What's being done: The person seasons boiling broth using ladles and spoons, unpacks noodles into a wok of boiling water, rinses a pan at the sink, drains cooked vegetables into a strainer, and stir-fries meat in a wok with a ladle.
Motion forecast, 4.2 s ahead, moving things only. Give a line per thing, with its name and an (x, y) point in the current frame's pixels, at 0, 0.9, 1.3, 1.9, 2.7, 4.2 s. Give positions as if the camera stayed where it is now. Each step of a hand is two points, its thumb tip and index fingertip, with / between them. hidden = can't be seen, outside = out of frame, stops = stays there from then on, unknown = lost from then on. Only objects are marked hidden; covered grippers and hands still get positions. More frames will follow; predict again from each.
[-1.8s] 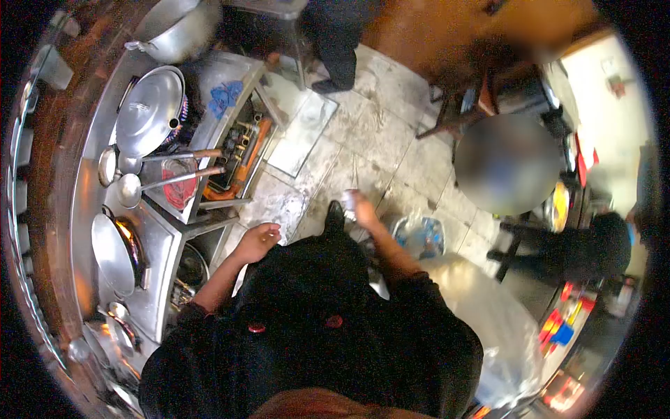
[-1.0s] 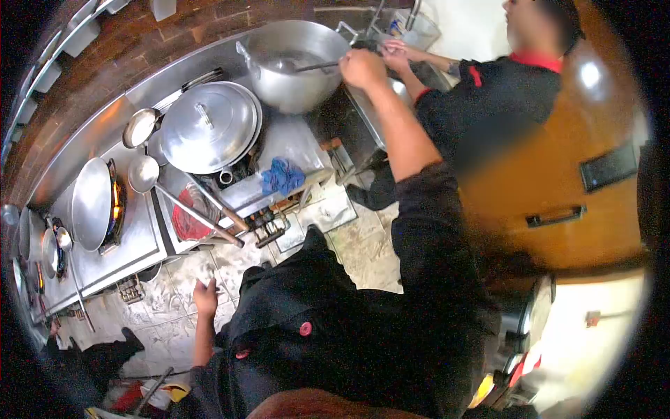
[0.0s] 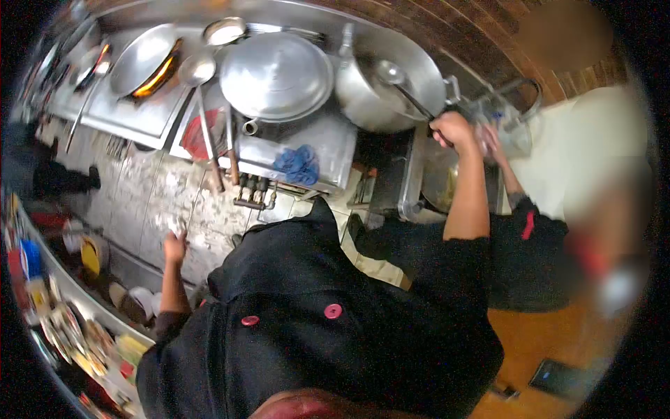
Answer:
steel ladle with wooden grip: (229, 131) (223, 113) (212, 113) (152, 139) (401, 97) (407, 21)
long steel wok ladle: (205, 124) (205, 124) (205, 124) (205, 124) (187, 133) (186, 126)
black-handled ladle: (412, 100) hidden hidden (399, 102) stops
crumpled white paper: (173, 224) (78, 309) (67, 312) stops
left hand: (184, 230)/(184, 234) (81, 307)/(79, 313) (70, 307)/(69, 314) (112, 207)/(109, 201) (210, 151)/(196, 146) (147, 181)/(138, 167)
right hand: (432, 123)/(436, 130) (223, 169)/(231, 163) (212, 156)/(217, 155) (181, 194)/(168, 195) (411, 126)/(411, 129) (468, 29)/(458, 30)

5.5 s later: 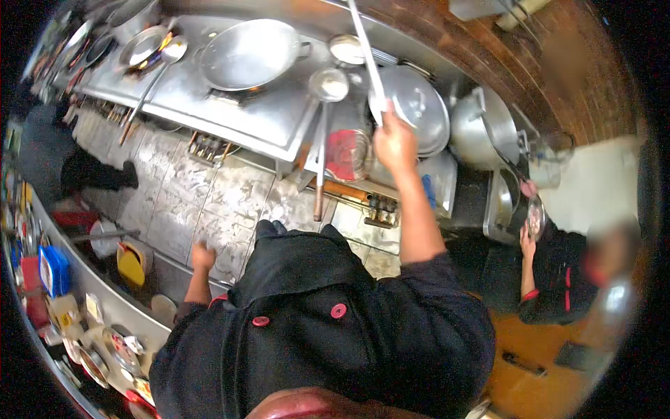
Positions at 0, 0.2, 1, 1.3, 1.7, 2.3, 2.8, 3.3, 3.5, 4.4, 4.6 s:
steel ladle with wooden grip: (366, 50) (509, 132) (505, 153) (507, 157) (540, 155) (451, 66) (262, 64) (411, 66) (500, 121) (495, 136) (499, 139)
left hand: (212, 247)/(204, 240) (222, 269)/(216, 268) (247, 281)/(243, 275) (240, 274)/(232, 276) (243, 260)/(240, 257) (193, 102)/(191, 108) (197, 54)/(196, 63) (175, 60)/(178, 57) (158, 86)/(160, 88) (170, 155)/(168, 161) (175, 152)/(174, 159)
right hand: (385, 126)/(390, 101) (501, 177)/(509, 157) (508, 158)/(509, 161) (517, 165)/(518, 167) (554, 171)/(552, 169) (503, 114)/(491, 102) (276, 103)/(281, 90) (383, 141)/(402, 126) (474, 157)/(479, 153) (503, 140)/(504, 144) (510, 150)/(510, 154)

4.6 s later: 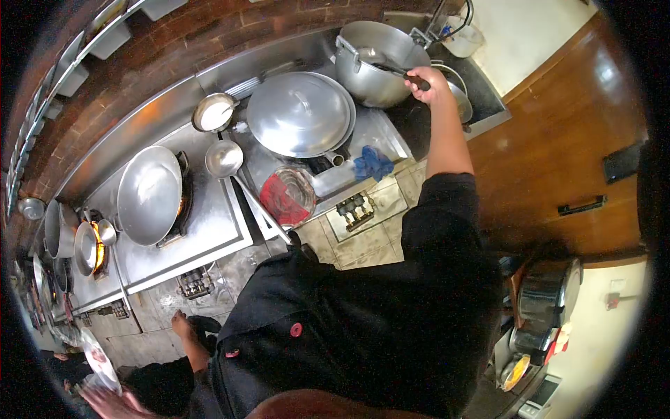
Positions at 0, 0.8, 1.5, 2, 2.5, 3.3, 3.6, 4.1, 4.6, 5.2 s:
steel ladle with wooden grip: (390, 68) (370, 46) (165, 216) (168, 227) (168, 244) (169, 268) (173, 270) (149, 267) (157, 255) (113, 228)
left hand: (177, 306)/(181, 310) (187, 277)/(189, 278) (188, 271)/(192, 263) (189, 236)/(201, 236) (172, 276)/(179, 284) (199, 295)/(202, 299) (207, 296)/(209, 301) (170, 306)/(170, 307) (156, 304)/(155, 311) (110, 279)/(110, 288)
right hand: (409, 69)/(412, 72) (442, 54)/(425, 50) (197, 236)/(196, 221) (196, 258)/(188, 237) (163, 120)/(163, 109) (168, 214)/(167, 210) (161, 235)/(160, 232) (159, 212)/(156, 204) (79, 143)/(79, 132) (51, 55)/(61, 46)

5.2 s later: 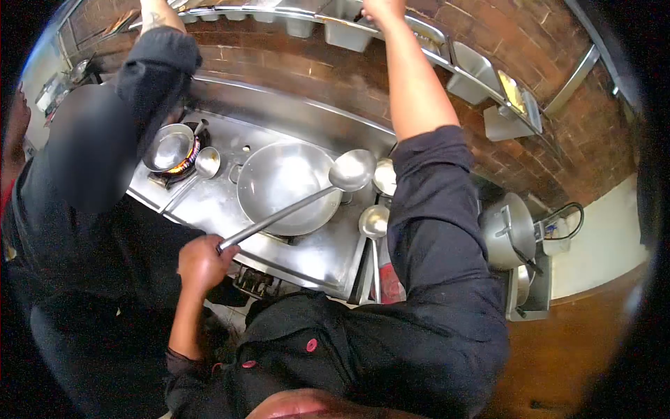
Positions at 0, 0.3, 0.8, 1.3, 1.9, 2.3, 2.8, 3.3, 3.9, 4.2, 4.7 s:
steel ladle with wooden grip: (288, 211) (276, 177) (228, 64) (221, 20) (226, 31) (225, 25) (251, 23) (287, 33) (287, 27) (289, 32) (288, 44)
metal seasoning spoon: (358, 17) (366, 14) (363, 22) (359, 33) (362, 26) (366, 28) (416, 19) (421, 36) (409, 67) (438, 38) (427, 40)
left hand: (236, 247)/(220, 250) (200, 208)/(180, 202) (116, 84)/(98, 73) (115, 33)/(87, 37) (110, 49)/(101, 34) (112, 41)/(100, 33) (137, 25)/(121, 16) (162, 28)/(147, 12) (166, 18)/(155, 3) (169, 20)/(156, 7) (164, 35)/(150, 23)
right hand: outside (390, 0)/(381, 6) (395, 16)/(389, 13) (403, 34)/(395, 32) (381, 10)/(374, 12) (403, 20)/(398, 18) (453, 25)/(446, 25) (451, 32)/(447, 30) (443, 70)/(436, 66) (468, 41)/(463, 39) (459, 40)/(456, 37)

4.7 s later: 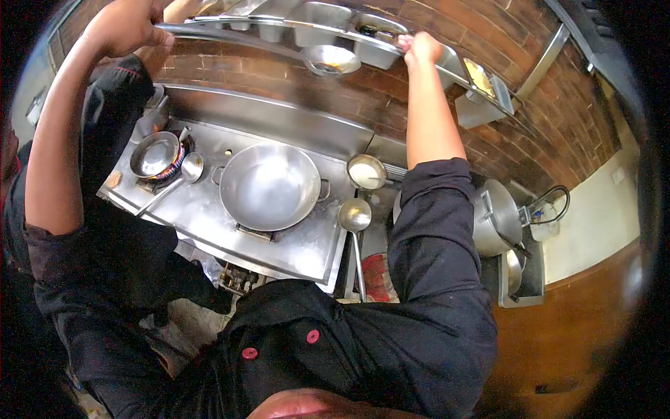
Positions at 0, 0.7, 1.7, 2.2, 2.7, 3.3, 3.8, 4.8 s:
steel ladle with wooden grip: (256, 42) (261, 39) (213, 43) (147, 74) (130, 71) (124, 61) (125, 50) (127, 43)
metal seasoning spoon: (387, 35) (359, 66) (336, 17) (273, 6) (224, 4) (224, 8) (228, 8) (192, 16)
left hand: (158, 36)/(148, 26) (156, 29)/(146, 13) (129, 62)/(122, 47) (78, 92)/(72, 76) (66, 91)/(63, 77) (65, 78)/(59, 66) (69, 66)/(64, 55) (73, 56)/(70, 47)
right hand: (417, 31)/(414, 30) (380, 80)/(379, 73) (335, 14)/(344, 7) (198, 21)/(196, 10) outside outside outside (203, 18)/(206, 11)

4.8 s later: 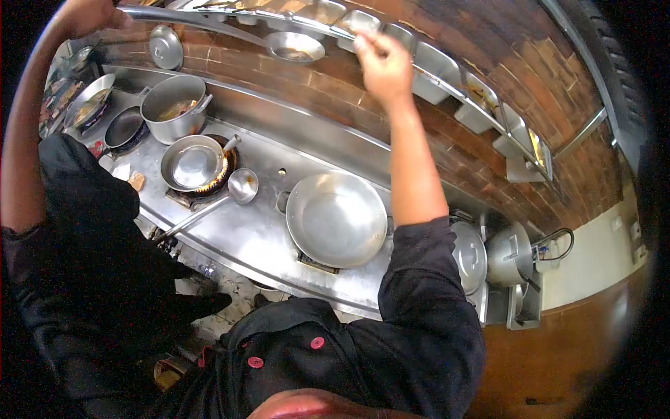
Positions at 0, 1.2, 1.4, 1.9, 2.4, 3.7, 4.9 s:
steel ladle with wooden grip: (215, 25) (240, 28) (238, 33) (244, 25) (165, 36) (132, 26) (123, 29)
metal seasoning spoon: (337, 26) (367, 32) (370, 31) (370, 18) (205, 0) (201, 3) outside
left hand: (116, 20)/(112, 4) (144, 18)/(137, 2) (141, 23)/(130, 13) (131, 177)/(140, 149) (90, 99)/(102, 75) (79, 40)/(77, 28) (77, 40)/(74, 25)
right hand: (358, 38)/(359, 29) (379, 17)/(377, 20) (391, 22)/(387, 21) (378, 16)/(379, 12) outside outside outside

